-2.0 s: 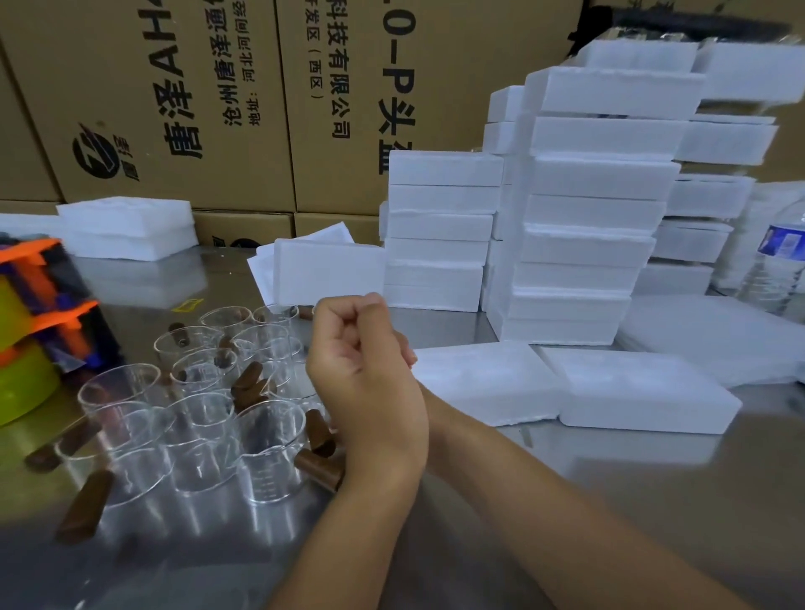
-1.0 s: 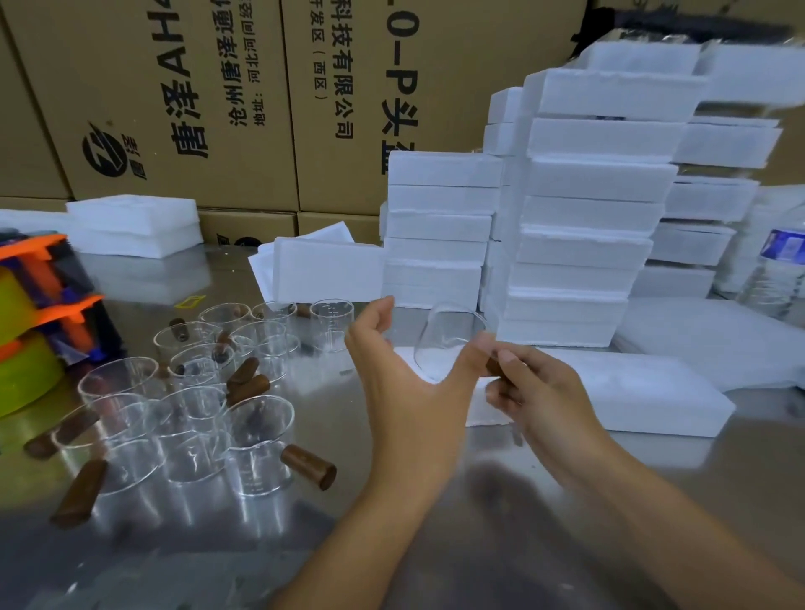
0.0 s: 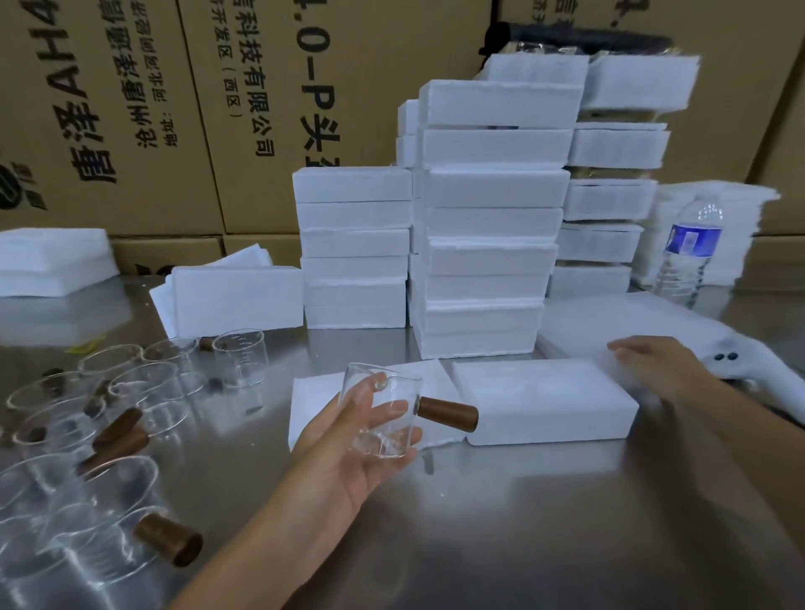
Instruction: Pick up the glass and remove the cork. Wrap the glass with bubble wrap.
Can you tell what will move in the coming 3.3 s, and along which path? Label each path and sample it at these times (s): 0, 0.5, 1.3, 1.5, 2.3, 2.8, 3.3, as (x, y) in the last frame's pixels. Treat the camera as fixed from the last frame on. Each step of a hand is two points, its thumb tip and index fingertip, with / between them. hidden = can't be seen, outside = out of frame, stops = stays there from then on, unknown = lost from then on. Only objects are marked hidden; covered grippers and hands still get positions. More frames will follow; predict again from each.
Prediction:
glass cup with wooden handle: (384, 410) (384, 408) (288, 366) (298, 371) (408, 379) (571, 282) (515, 286)
bubble wrap sheet: (629, 327) (622, 329) (399, 364) (427, 408) (418, 461) (429, 418) (436, 401)
left hand: (368, 386)/(395, 382) (362, 393)/(399, 381) (228, 351)/(330, 337) (249, 355)/(331, 347) (448, 425)/(398, 357) (518, 377)/(482, 368) (433, 350)/(445, 359)
right hand: (617, 350)/(605, 349) (626, 346)/(618, 354) (382, 420)/(382, 428) (366, 470)/(370, 465) (455, 400)/(448, 419) (577, 324)/(548, 336) (535, 335)/(513, 347)

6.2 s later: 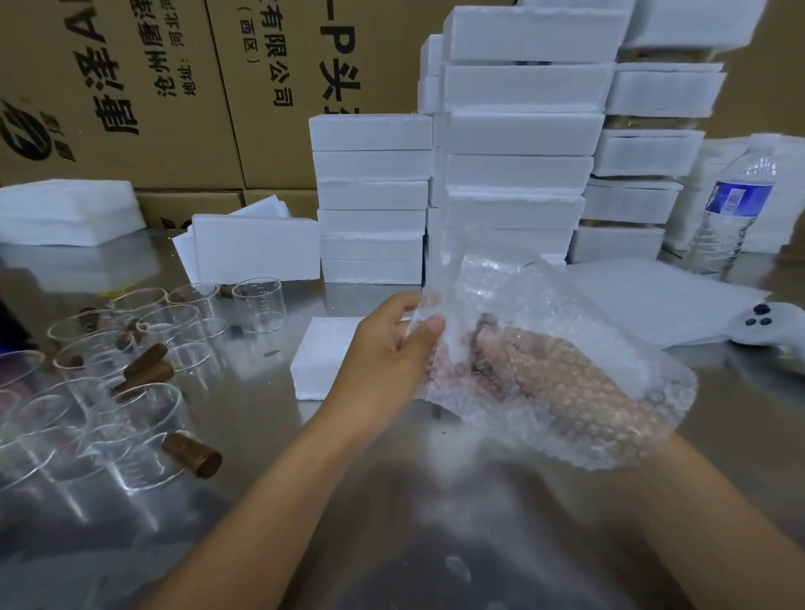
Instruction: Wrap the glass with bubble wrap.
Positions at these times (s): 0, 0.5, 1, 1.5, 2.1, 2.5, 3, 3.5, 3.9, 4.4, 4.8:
glass cup with wooden handle: hidden (436, 325) (404, 325) (402, 333) (436, 344) (408, 326) (438, 332) (450, 359) (455, 371) (478, 391) (444, 374)
bubble wrap sheet: (547, 358) (511, 363) (474, 341) (475, 323) (502, 324) (468, 296) (499, 294) (511, 318) (500, 332) (530, 368) (476, 348)
left hand: (437, 309)/(448, 293) (443, 371)/(438, 292) (402, 295)/(423, 288) (411, 302)/(427, 292) (440, 320)/(437, 292) (406, 297)/(422, 277) (456, 323)/(416, 286) (477, 368)/(457, 317) (487, 384)/(460, 330) (506, 419)/(531, 348) (477, 394)/(460, 363)

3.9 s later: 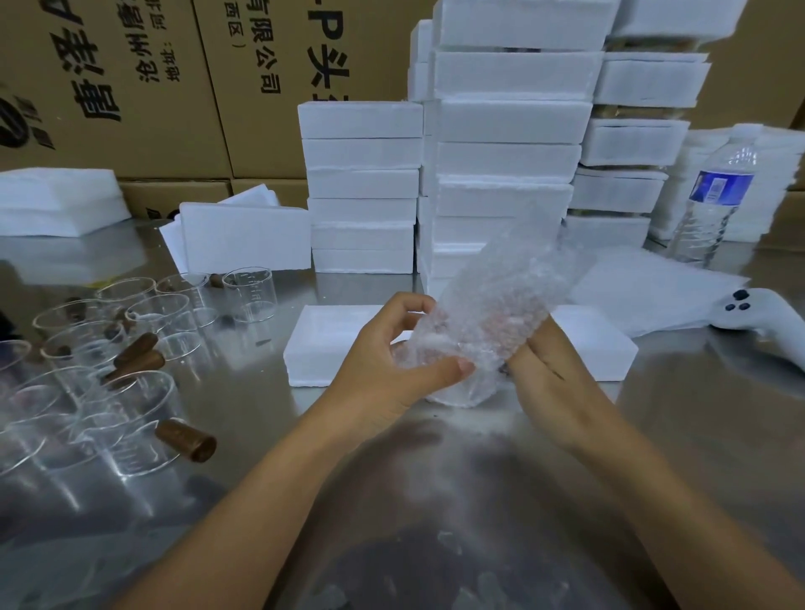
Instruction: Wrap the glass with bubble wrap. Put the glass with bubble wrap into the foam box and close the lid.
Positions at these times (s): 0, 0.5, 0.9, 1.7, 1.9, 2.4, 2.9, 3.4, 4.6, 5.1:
glass cup with wooden handle: (447, 352) (469, 372) (436, 356) (426, 340) (427, 337) (455, 363) (441, 327) (519, 296) (434, 330) (434, 330)
bubble wrap sheet: (491, 314) (519, 350) (466, 332) (447, 330) (441, 328) (467, 353) (451, 328) (527, 296) (442, 330) (442, 330)
white foam box base: (560, 342) (560, 342) (560, 342) (560, 342) (560, 342) (560, 342) (560, 342) (560, 342) (522, 352) (470, 357)
white foam box lid: (355, 343) (355, 343) (355, 343) (355, 343) (355, 343) (355, 343) (355, 343) (355, 343) (356, 347) (362, 301)
left hand: (477, 366)/(451, 315) (496, 400)/(520, 330) (468, 376)/(451, 347) (470, 356)/(445, 325) (469, 353)/(442, 323) (484, 389)/(476, 319) (476, 345)/(428, 294) (499, 374)/(483, 306) (439, 368)/(434, 331) unknown
right hand: (483, 316)/(445, 322) (489, 359)/(509, 373) (563, 265)/(532, 269) (504, 301)/(497, 285) (492, 309)/(476, 296) (463, 351)/(452, 364) (515, 292)/(497, 311) (595, 266)/(585, 271) (579, 311)/(578, 301) (533, 314)/(544, 303)

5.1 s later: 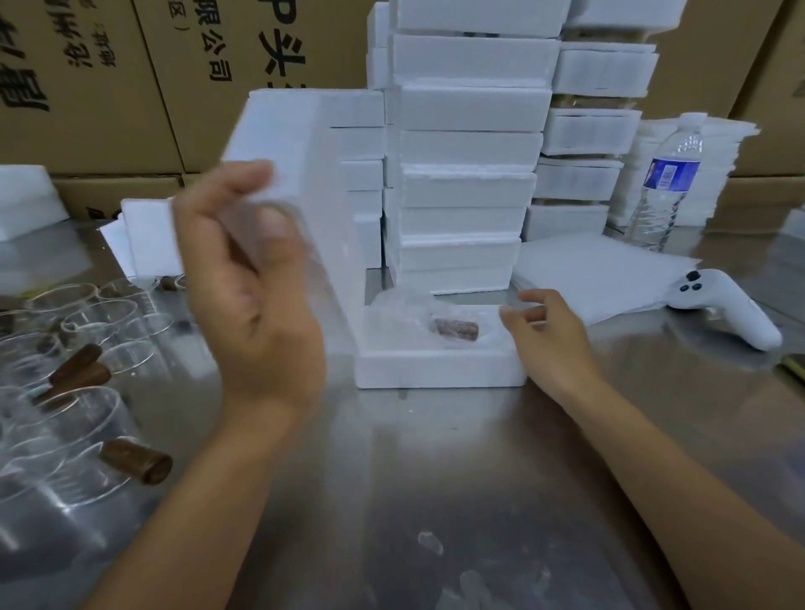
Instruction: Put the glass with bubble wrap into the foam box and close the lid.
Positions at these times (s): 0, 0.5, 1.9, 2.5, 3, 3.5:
white foam box base: (443, 350) (412, 362) (412, 362) (414, 363) (349, 323) (340, 299)
white foam box lid: (327, 298) (332, 233) (418, 303) (411, 309) (330, 279) (328, 259)
right hand: (504, 303)/(513, 292) (469, 293)/(443, 254) (497, 286)/(498, 304) (479, 291)/(484, 328) (397, 262)/(407, 281) (379, 285)/(400, 281)

